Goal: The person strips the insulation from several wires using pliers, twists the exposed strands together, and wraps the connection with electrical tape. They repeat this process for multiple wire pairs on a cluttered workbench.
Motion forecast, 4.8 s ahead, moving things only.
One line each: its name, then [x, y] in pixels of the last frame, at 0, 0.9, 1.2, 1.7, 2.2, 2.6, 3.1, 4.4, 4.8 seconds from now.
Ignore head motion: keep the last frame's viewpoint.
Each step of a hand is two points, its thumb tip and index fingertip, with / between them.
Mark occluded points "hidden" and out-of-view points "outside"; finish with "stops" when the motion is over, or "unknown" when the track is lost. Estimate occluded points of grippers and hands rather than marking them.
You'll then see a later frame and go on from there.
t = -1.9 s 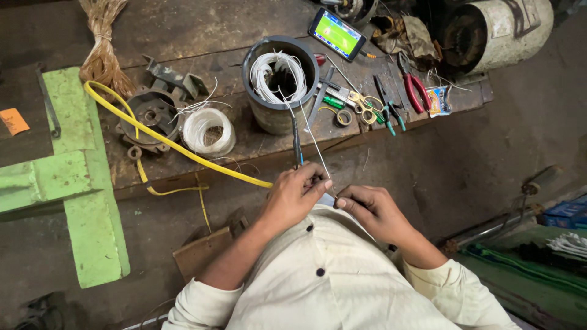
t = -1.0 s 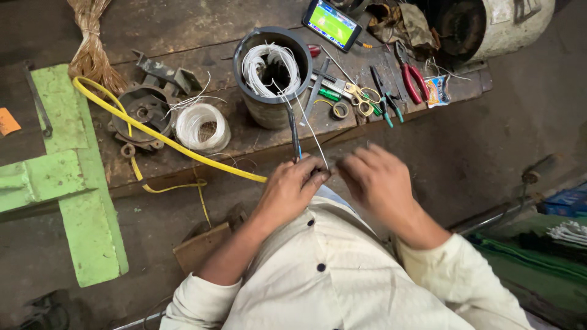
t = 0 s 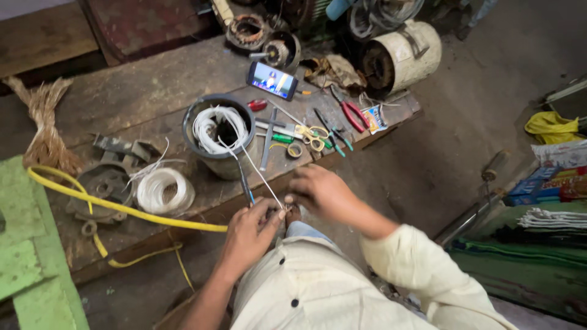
yellow sheathed cable: [124, 209] [121, 204] [125, 205] [123, 207] [123, 211] [121, 210] [121, 209] [100, 211] [102, 213]
white stator lead wire: [263, 180] [263, 172] [268, 172] [268, 174] [267, 175] [267, 173] [267, 174] [258, 163] [259, 171]
left hand: [282, 213]/[280, 208] [283, 207]/[280, 202] [285, 207]/[282, 203] [286, 210]/[282, 206] [285, 210]/[280, 205] [284, 210]/[283, 204] [284, 211]/[280, 207] [258, 196]/[269, 180] [266, 227]/[266, 204]
right hand: [290, 198]/[293, 186] [297, 209]/[287, 197] [291, 197]/[299, 207] [300, 207]/[291, 197] [306, 199]/[298, 188] [289, 197]/[294, 206] [301, 208]/[289, 197] [277, 196]/[277, 190] [330, 147]/[337, 127]

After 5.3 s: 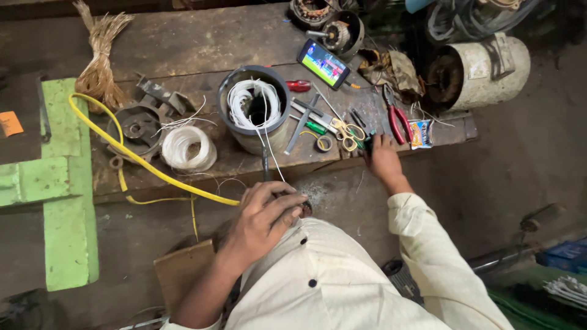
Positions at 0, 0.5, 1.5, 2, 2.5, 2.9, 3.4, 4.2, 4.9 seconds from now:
green-handled long-nose pliers: [367, 136] [392, 140] [256, 257] [265, 274] [249, 289] [243, 290] [242, 283] [244, 275] [237, 295]
red-handled combination pliers: [395, 116] [395, 116] [395, 116] [374, 178] [333, 202] [330, 198] [333, 202] [334, 200] [329, 188]
yellow sheathed cable: [138, 159] [152, 174] stops
left hand: [297, 213]/[301, 198] [341, 213]/[329, 172] [254, 255]/[249, 249] [269, 266]/[257, 258] [272, 247]/[262, 246] [271, 243]/[260, 244] [272, 238]/[260, 241] [269, 237]/[257, 240] [274, 243]/[263, 244]
right hand: [364, 153]/[377, 137] [384, 156]/[386, 158] [397, 126]/[405, 119] [363, 185]/[367, 181] [336, 217]/[346, 204] [334, 212]/[340, 196] [343, 228]/[335, 203] [344, 222]/[323, 193] [340, 200]/[320, 179]

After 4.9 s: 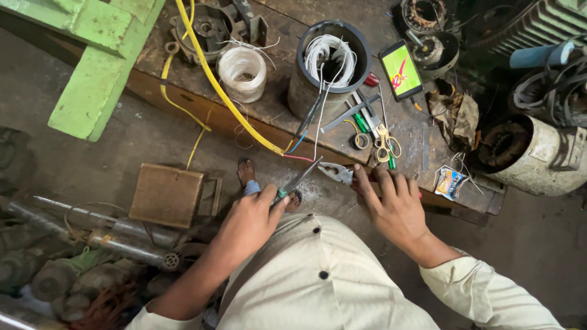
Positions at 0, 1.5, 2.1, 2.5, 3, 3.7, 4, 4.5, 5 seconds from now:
red-handled combination pliers: [360, 180] [364, 183] [365, 183] [366, 183] [363, 187] [357, 197] [366, 192] [360, 183] [377, 197]
right hand: [361, 197]/[358, 166] [366, 203]/[368, 185] [366, 201]/[369, 188] [366, 202]/[371, 188] [367, 201]/[370, 186] [354, 201]/[366, 200] [371, 217]/[365, 190] [363, 200]/[369, 186] [380, 199]/[375, 199]

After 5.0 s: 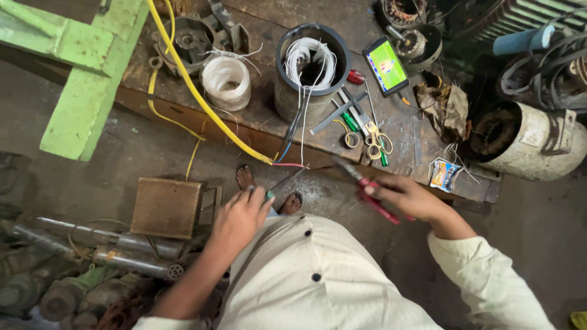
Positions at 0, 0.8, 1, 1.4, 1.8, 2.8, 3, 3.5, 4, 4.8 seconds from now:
green-handled long-nose pliers: [271, 192] [354, 176] [366, 183] [349, 184] [333, 189] [319, 186] [320, 187] [308, 180] [324, 184] [310, 172]
red-handled combination pliers: [369, 188] [399, 151] stops
yellow sheathed cable: [194, 93] [194, 93] [179, 76] [175, 65] [158, 61] [153, 44] stops
white stator lead wire: [304, 130] [304, 130] [304, 130] [296, 125] [283, 125] [281, 116] [282, 114] stops
left hand: [270, 201]/[259, 198] [340, 210]/[340, 179] [300, 179]/[304, 162] [279, 177]/[296, 160] [275, 174]/[291, 162] [283, 165]/[291, 154] [284, 164]/[292, 153] [285, 159]/[293, 148] stops
right hand: [371, 190]/[367, 190] [366, 176]/[350, 162] [352, 186]/[359, 172] [338, 192]/[344, 176] [320, 196]/[328, 183] [308, 192]/[306, 192] [309, 191]/[307, 189] [297, 190]/[305, 176] [310, 197]/[321, 163] [297, 177]/[310, 166]

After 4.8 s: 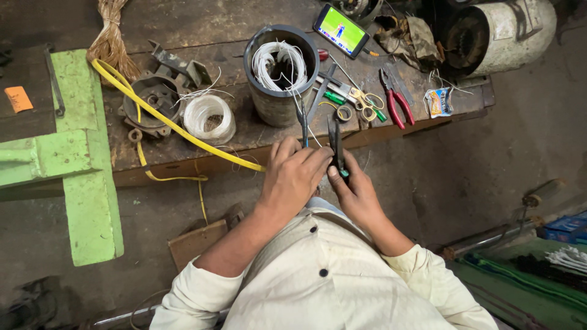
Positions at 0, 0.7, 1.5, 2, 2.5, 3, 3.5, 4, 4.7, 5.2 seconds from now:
green-handled long-nose pliers: [339, 161] [339, 163] [344, 161] [346, 167] [340, 162] [339, 165] [350, 157] [406, 99] [419, 94] [419, 94]
left hand: [328, 164]/[329, 151] [327, 166]/[331, 148] [331, 162]/[331, 151] [326, 161]/[327, 150] [329, 162]/[330, 150] [329, 164]/[326, 156] [326, 169]/[325, 159] [317, 174]/[312, 153] [304, 173]/[312, 155] [302, 169]/[306, 150]
right hand: [331, 172]/[336, 155] [326, 170]/[327, 156] [335, 167]/[337, 158] [334, 175]/[345, 160] [327, 170]/[331, 159] [331, 168]/[334, 156] [338, 167]/[339, 166] [399, 114]/[415, 88] [326, 154]/[310, 143] [322, 142]/[308, 137]

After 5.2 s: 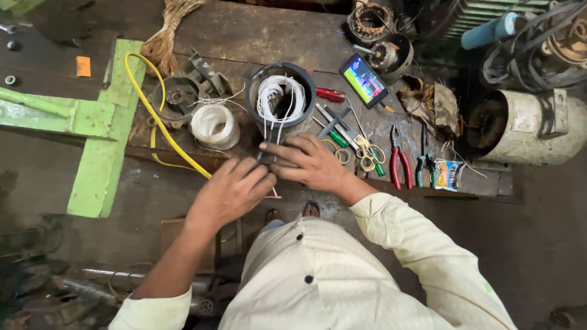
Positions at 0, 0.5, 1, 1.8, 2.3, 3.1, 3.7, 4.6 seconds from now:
black electrical tape roll: [342, 156] [342, 156] [342, 156] [342, 156] [342, 156] [305, 185] [278, 184] [274, 172]
yellow sheathed cable: [157, 121] [169, 129] [167, 125] [172, 118] [157, 126] [156, 126] [142, 129] [142, 129]
white stator lead wire: [278, 147] [305, 139] [308, 140] [309, 144] [305, 153] [305, 152] [295, 153] [298, 155]
left hand: [261, 193]/[269, 176] [277, 197]/[283, 176] [289, 190]/[283, 177] [285, 185]/[279, 182] [254, 197]/[263, 184] [273, 195]/[272, 184] [257, 192]/[262, 172] [262, 192]/[258, 188]
right hand: [288, 174]/[273, 166] [309, 175]/[295, 164] [310, 170]/[304, 161] [313, 178]/[301, 170] [348, 130]/[347, 124] [301, 195]/[307, 193] [274, 199]/[280, 192] [275, 185]/[288, 173]

